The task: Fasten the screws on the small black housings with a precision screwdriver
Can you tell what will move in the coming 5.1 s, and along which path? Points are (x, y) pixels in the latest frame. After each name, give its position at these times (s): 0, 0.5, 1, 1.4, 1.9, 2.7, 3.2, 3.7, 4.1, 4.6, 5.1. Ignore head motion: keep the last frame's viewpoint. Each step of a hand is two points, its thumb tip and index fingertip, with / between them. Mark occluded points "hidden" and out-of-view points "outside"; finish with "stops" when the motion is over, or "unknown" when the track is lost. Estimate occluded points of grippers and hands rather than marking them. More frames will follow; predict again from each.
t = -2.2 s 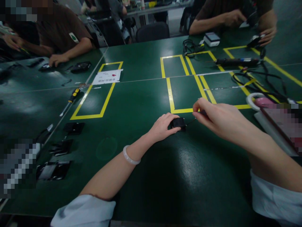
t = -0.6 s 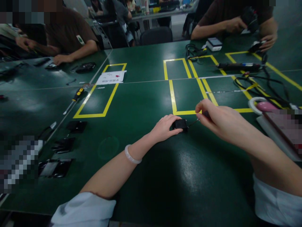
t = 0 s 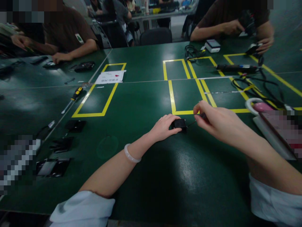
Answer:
right hand: (195, 118)/(194, 114) (195, 117)/(194, 113) (195, 117)/(196, 114) (194, 116)/(197, 115) (195, 117)/(197, 116) (196, 118)/(196, 114) (197, 118)/(196, 113) (198, 118)/(197, 113) (194, 117)/(198, 114) (195, 115)/(199, 117) (201, 115)/(200, 112)

